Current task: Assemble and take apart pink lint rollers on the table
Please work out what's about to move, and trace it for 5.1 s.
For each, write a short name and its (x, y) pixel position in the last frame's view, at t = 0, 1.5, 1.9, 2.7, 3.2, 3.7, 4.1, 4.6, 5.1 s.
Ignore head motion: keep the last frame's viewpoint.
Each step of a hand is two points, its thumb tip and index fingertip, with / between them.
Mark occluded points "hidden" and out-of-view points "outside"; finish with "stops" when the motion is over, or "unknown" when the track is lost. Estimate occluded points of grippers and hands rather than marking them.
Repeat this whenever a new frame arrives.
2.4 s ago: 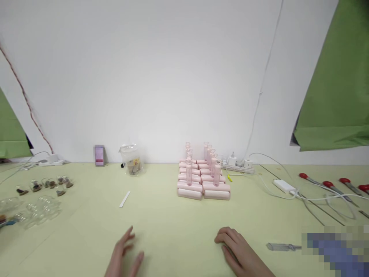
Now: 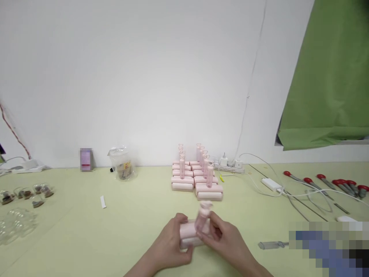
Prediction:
pink lint roller frame with clear handle: (195, 230) (192, 247) (192, 250) (188, 243) (194, 243) stops
white lint roll: (192, 242) (181, 245) (183, 247) (178, 235) (161, 205) (149, 204) stops
translucent pink roller cover: (193, 245) (161, 217) stops
clear-handled screwdriver: (276, 245) (245, 204) (219, 232) (206, 234) (210, 227) (185, 198) (178, 202) (177, 204) (176, 206)
clear pink handle tube: (202, 219) (216, 254) (216, 260) (206, 253) (215, 254) stops
pink heart-loop handle cap: (206, 205) (238, 259) (233, 262) hidden hidden hidden hidden hidden hidden
left hand: (188, 247)/(188, 221) (193, 235)/(188, 227) (195, 240)/(191, 227) (188, 229)/(182, 220) (163, 212)/(161, 201) (154, 211)/(152, 202) stops
right hand: (199, 235)/(200, 223) (242, 196)/(242, 201) (213, 232)/(211, 234) (208, 239)/(202, 246) (210, 232)/(208, 238) (180, 192)/(177, 198) (172, 198)/(168, 204) (172, 200)/(169, 206) (172, 202)/(168, 207)

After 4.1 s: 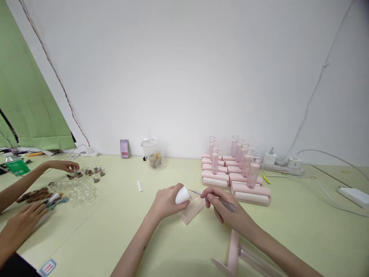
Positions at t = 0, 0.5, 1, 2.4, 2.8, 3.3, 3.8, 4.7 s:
white lint roll: (182, 195) (182, 196) (182, 196) (177, 188) (173, 180) (201, 184) (203, 188) (179, 182)
clear-handled screwdriver: (216, 201) (215, 202) (214, 204) (212, 198) (199, 193) (216, 171) (209, 178) (255, 193)
left hand: (186, 201)/(184, 193) (185, 202)/(184, 193) (185, 202)/(183, 193) (182, 193)/(177, 186) (179, 179)/(175, 177) (205, 189)/(201, 178) (204, 193)/(201, 182) (184, 188)/(181, 176)
right hand: (207, 194)/(202, 199) (207, 196)/(202, 201) (207, 198)/(202, 203) (204, 193)/(206, 198) (194, 188)/(198, 196) (211, 167)/(213, 171) (200, 179)/(201, 183) (256, 199)/(249, 201)

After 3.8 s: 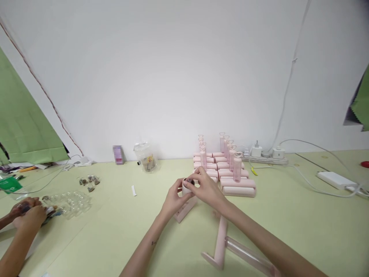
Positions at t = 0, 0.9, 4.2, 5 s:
white lint roll: (187, 187) (170, 183) (164, 185) (164, 185)
clear-handled screwdriver: (195, 177) (231, 187) hidden (309, 262)
clear pink handle tube: (248, 256) (248, 256) hidden (216, 254)
pink heart-loop handle cap: hidden outside hidden (273, 265)
left hand: (193, 191)/(190, 181) (176, 189)/(173, 177) outside (218, 276)/(213, 259)
right hand: (187, 178)/(188, 183) (231, 193)/(227, 195) (240, 275)/outside (263, 241)/(282, 275)

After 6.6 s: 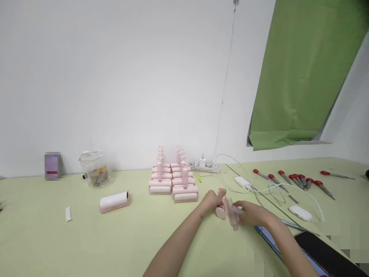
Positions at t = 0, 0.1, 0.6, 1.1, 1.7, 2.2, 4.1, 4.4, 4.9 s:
pink lint roller frame with clear handle: (185, 189) (185, 189) (186, 192) (173, 238) (167, 236) (162, 238) (144, 241) (154, 239) (173, 233)
white lint roll: (186, 197) (186, 197) (187, 199) (175, 251) (170, 246) (153, 253) (132, 242) (144, 241) (165, 228)
translucent pink roller cover: hidden hidden hidden (175, 256) (171, 249) (149, 253) (129, 247) (141, 247) (133, 229)
clear-handled screwdriver: (238, 210) (240, 210) (218, 201) (217, 215) (222, 225) (210, 225) (239, 193) (197, 221) (190, 239)
pink heart-loop handle cap: (185, 166) (185, 166) (185, 169) (176, 202) (185, 202) (194, 214) (226, 208) stops
left hand: (228, 193)/(226, 199) (217, 192)/(215, 199) (184, 199)/(178, 185) (171, 256)/(168, 238) (163, 250)/(162, 237) (156, 234)/(150, 217) (149, 222)/(144, 212) (153, 234)/(147, 212) (131, 203)/(130, 199)
right hand: (244, 220)/(232, 208) (244, 215)/(234, 206) (213, 198)/(212, 202) (207, 214)/(202, 216) (216, 223)/(211, 229) (198, 214)/(191, 206) (232, 183)/(231, 196) (186, 219)/(185, 210) (183, 235)/(193, 244)

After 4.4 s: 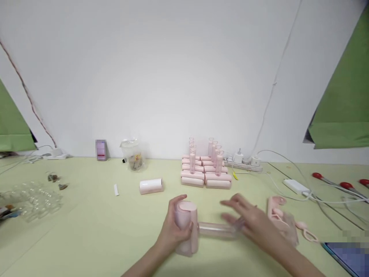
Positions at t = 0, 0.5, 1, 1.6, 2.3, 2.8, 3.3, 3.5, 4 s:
pink lint roller frame with clear handle: (194, 228) (210, 225) (210, 233) (203, 231) (202, 234) (205, 238) (204, 240) (205, 243) (207, 248)
white lint roll: (183, 227) (200, 219) (199, 229) (194, 226) (192, 231) (195, 234) (194, 225) (179, 216) (154, 191)
translucent pink roller cover: (180, 231) (170, 213) (149, 200) (151, 200) (151, 200) (151, 200) (151, 200) (151, 200) hidden
clear-handled screwdriver: (242, 221) (228, 235) (233, 245) (251, 246) (239, 249) (239, 252) (227, 252) (224, 235) (171, 187)
left hand: (191, 222)/(183, 200) (167, 189)/(165, 185) (142, 202)/(140, 194) (209, 223)/(201, 215) (206, 231)/(202, 223) (208, 231)/(204, 224) (202, 218)/(196, 213) (190, 206)/(184, 205) (156, 194)/(157, 187)
right hand: (228, 215)/(225, 205) (221, 230)/(232, 241) (220, 238)/(226, 243) (230, 231)/(224, 220) (225, 240)/(222, 249) (221, 239)/(212, 218) (216, 238)/(202, 224) (214, 225)/(208, 225) (159, 189)/(158, 186)

